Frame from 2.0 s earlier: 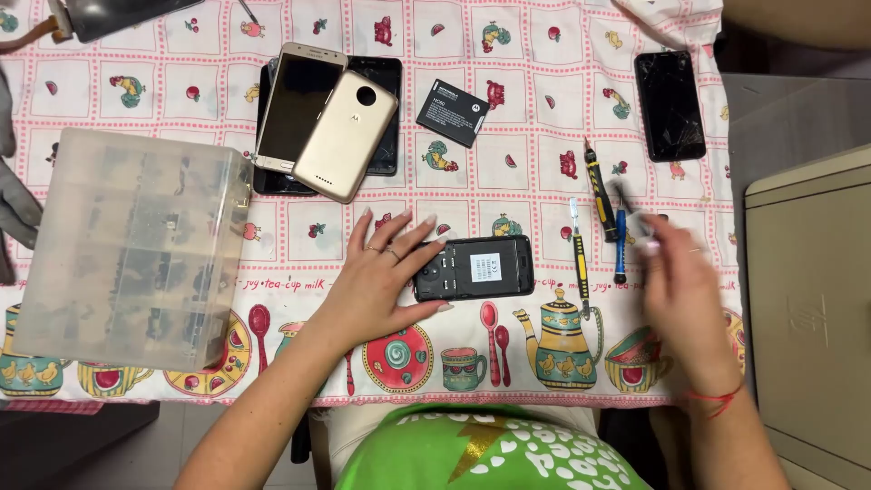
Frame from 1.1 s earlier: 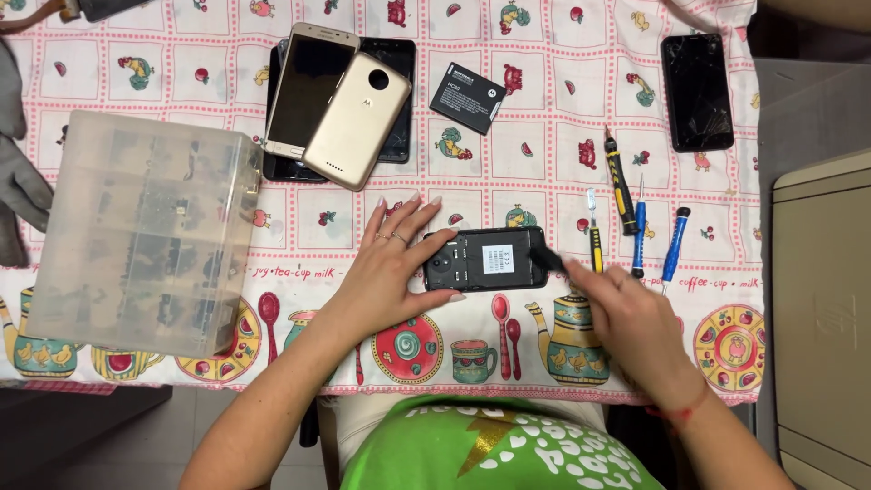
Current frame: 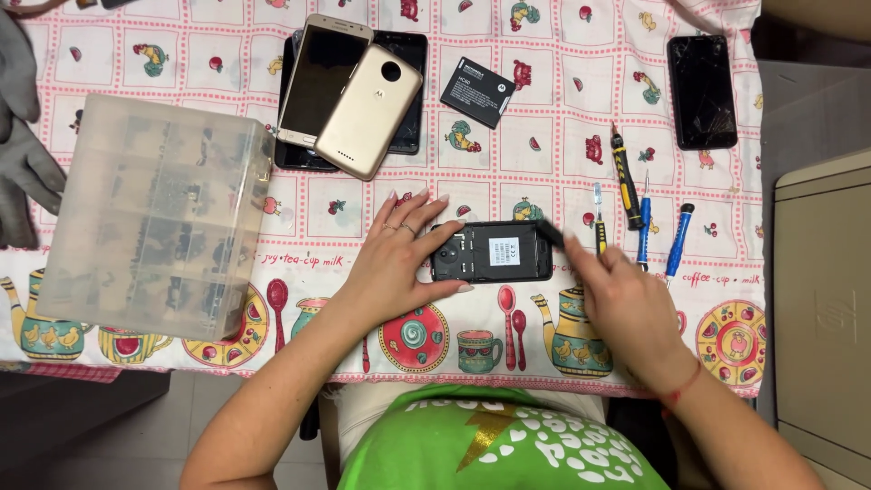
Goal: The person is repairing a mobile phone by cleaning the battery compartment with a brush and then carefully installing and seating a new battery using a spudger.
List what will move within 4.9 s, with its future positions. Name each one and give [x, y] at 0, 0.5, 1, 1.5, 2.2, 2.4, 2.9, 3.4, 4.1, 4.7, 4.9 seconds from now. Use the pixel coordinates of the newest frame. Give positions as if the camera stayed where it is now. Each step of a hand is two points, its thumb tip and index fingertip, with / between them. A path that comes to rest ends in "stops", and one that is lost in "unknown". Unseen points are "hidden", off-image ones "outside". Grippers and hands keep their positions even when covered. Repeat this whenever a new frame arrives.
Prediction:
black cleaning brush: [550, 233] [519, 229] [508, 228] [485, 276] [465, 227] [450, 251] [435, 281] [431, 278] [493, 224] [539, 225] [549, 220]
left hand: [467, 290]/[462, 225] [467, 289]/[462, 226] [464, 291]/[461, 227] [463, 290]/[460, 226] [451, 291]/[446, 205] [451, 292]/[436, 195] [447, 292]/[429, 186] [449, 293]/[429, 188] [452, 291]/[450, 215] [452, 304]/[431, 239] [455, 289]/[422, 243]
right hand: [589, 270]/[568, 249] [568, 265]/[537, 241] [554, 265]/[523, 237] [535, 290]/[499, 275] [516, 246]/[482, 230] [507, 280]/[469, 262] [497, 298]/[458, 284] [482, 286]/[453, 276] [539, 238]/[507, 225] [592, 256]/[566, 225] [596, 253]/[576, 222]

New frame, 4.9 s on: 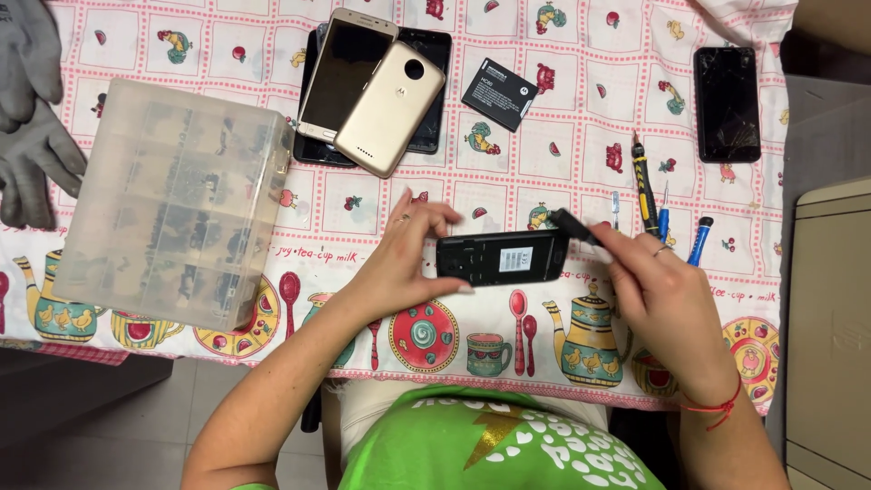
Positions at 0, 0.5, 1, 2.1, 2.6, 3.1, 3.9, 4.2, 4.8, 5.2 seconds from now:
black phone with back cover removed: [501, 257] [500, 255] [485, 256] [471, 257] [501, 250] [482, 223] [469, 199] [488, 226] [498, 237] [500, 236]
black cleaning brush: [570, 226] [585, 254] [506, 256] [450, 248] [584, 246] [590, 192] [563, 221] [567, 217] [549, 245] [472, 290]
left hand: [471, 291]/[441, 243] [455, 266]/[464, 247] [460, 263]/[471, 247] [458, 266]/[467, 246] [462, 266]/[463, 247] [441, 252]/[446, 222] [432, 232]/[428, 204] [453, 255]/[463, 214] [462, 260]/[478, 220] [464, 257]/[477, 218]
right hand: [616, 261]/[598, 229] [613, 268]/[627, 283] [527, 261]/[551, 264] [472, 256]/[503, 259] [614, 256]/[654, 284] [627, 230]/[610, 187] [597, 262]/[586, 221] [597, 250]/[589, 228] [564, 251]/[619, 253] [478, 296]/[543, 289]

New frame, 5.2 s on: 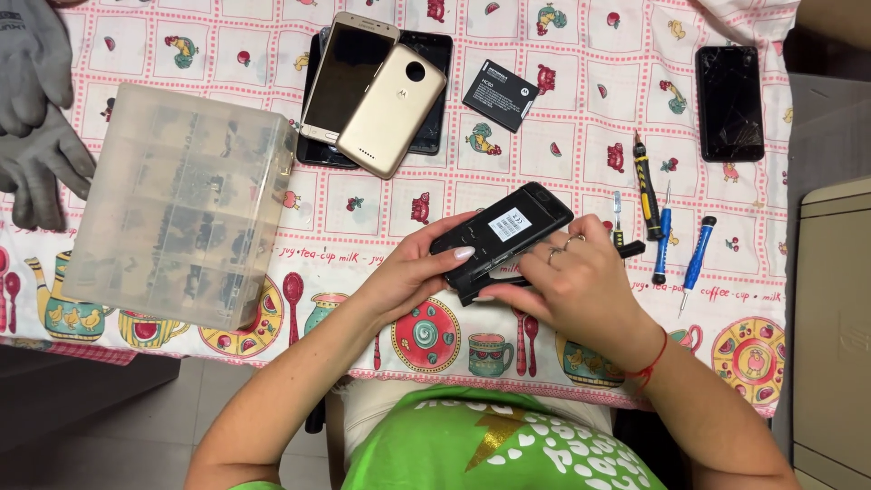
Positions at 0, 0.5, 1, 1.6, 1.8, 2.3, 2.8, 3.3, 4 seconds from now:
black phone with back cover removed: [501, 234] [512, 247] [505, 238] [499, 232] [462, 230] [460, 225] [459, 220] [458, 214] [462, 221]
black cleaning brush: [472, 287] [596, 212] [538, 258] [510, 306] [534, 283] [474, 295] [502, 283] [459, 285] [448, 296]
left hand: [465, 255]/[478, 216] [473, 270]/[489, 227] [467, 260]/[480, 218] [464, 261]/[476, 231] [467, 266]/[467, 230] [477, 261]/[461, 226] [462, 245]/[454, 221] stops
right hand: [478, 293]/[543, 286] [610, 223]/[670, 226] [552, 269]/[607, 257] [525, 313]/[569, 308] [556, 292]/[590, 291] [490, 308]/[536, 308] [517, 295]/[557, 298] [474, 298]/[516, 298] [464, 307]/[503, 307]

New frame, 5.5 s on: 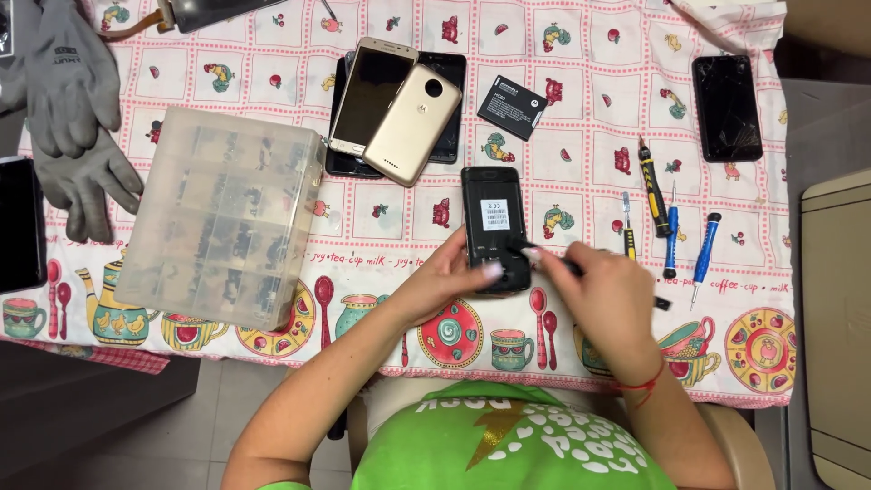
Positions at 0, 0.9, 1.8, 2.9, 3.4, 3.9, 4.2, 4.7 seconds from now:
black phone with back cover removed: [495, 229] [512, 248] [515, 241] [504, 236] [516, 254] stops
black cleaning brush: [519, 246] [503, 243] [611, 220] [701, 178] stops
black Motorola battery: [512, 108] [512, 108] [512, 108] [512, 108] [509, 108] [535, 128] [573, 178] [558, 242]
left hand: [496, 271]/[497, 220] [502, 307]/[515, 246] [506, 301]/[519, 241] [487, 273]/[478, 203] [493, 288]/[495, 216] [493, 287]/[491, 221] [491, 284]/[491, 227] [492, 284]/[490, 219]
right hand: [540, 255]/[566, 275] [519, 249]/[553, 267] [634, 247]/[643, 261] [678, 175]/[710, 137] [502, 136]/[520, 95] [528, 152]/[578, 119] [607, 209]/[615, 154] [571, 277]/[589, 238]

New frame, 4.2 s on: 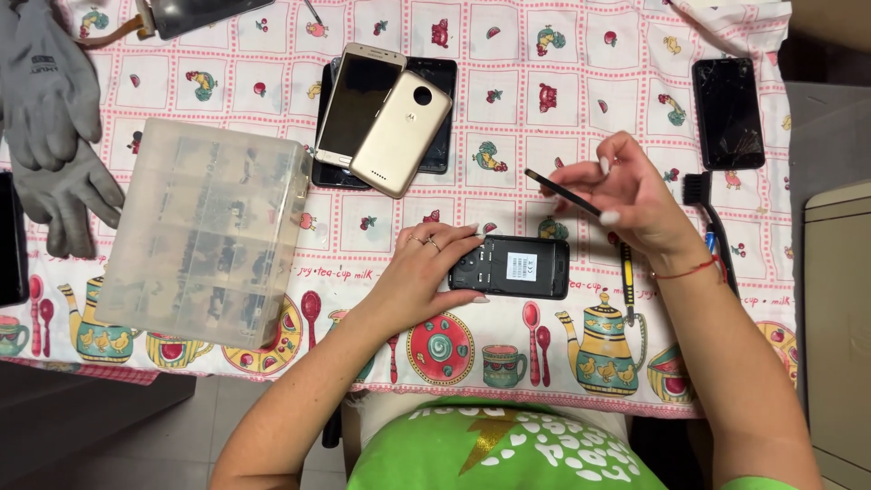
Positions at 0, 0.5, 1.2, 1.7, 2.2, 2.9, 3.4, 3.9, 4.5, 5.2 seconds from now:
black Motorola battery: [563, 193] [550, 258] [545, 267] [548, 267] [539, 266] [536, 265] [528, 266] [522, 264] stops
left hand: [482, 299]/[481, 241] [483, 299]/[480, 233] [483, 298]/[480, 234] [484, 300]/[476, 226] [483, 302]/[474, 224] [482, 298]/[482, 233] [483, 299]/[483, 233] [480, 295]/[482, 237] [481, 295]/[483, 243] [480, 294]/[486, 245]
right hand: [599, 226]/[608, 167] [563, 292]/[582, 252] [566, 302]/[556, 248] [579, 298]/[556, 270] [568, 298]/[541, 270] [558, 297]/[538, 268] [547, 298]/[528, 264] [559, 290]/[555, 236] [557, 289]/[553, 243] [552, 290]/[552, 243]

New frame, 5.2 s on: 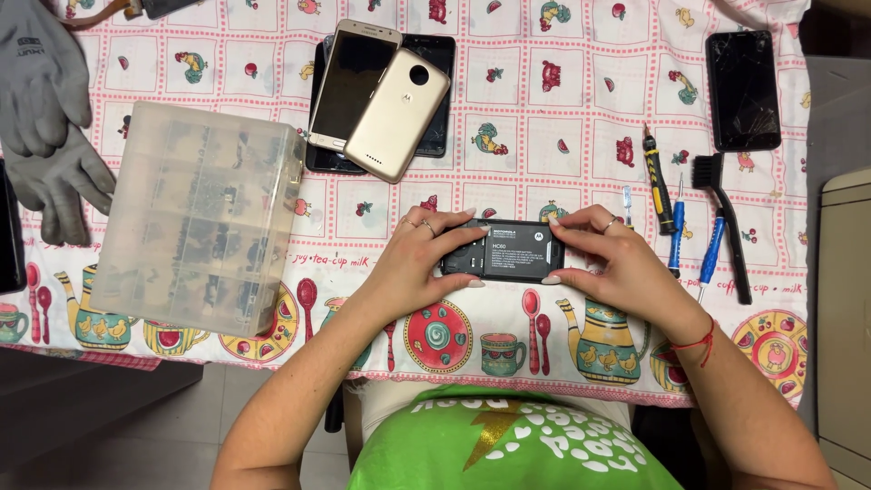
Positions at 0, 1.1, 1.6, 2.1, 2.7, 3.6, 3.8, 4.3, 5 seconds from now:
black Motorola battery: [517, 250] [513, 243] [515, 242] [515, 243] [513, 243] [520, 242] [508, 249] [502, 253] [549, 225]
left hand: [477, 280]/[484, 230] [482, 284]/[473, 226] [483, 285]/[482, 240] [483, 286]/[484, 240] [484, 287]/[487, 246] [482, 287]/[474, 221] [482, 288]/[474, 219] [482, 286]/[475, 221] [486, 286]/[469, 216]
right hand: [552, 277]/[553, 228] [539, 277]/[533, 203] [542, 275]/[533, 204] [544, 273]/[532, 205] [543, 270]/[531, 207] [545, 278]/[539, 211] [530, 292]/[527, 217] [513, 296]/[510, 225] [567, 205]/[548, 192]

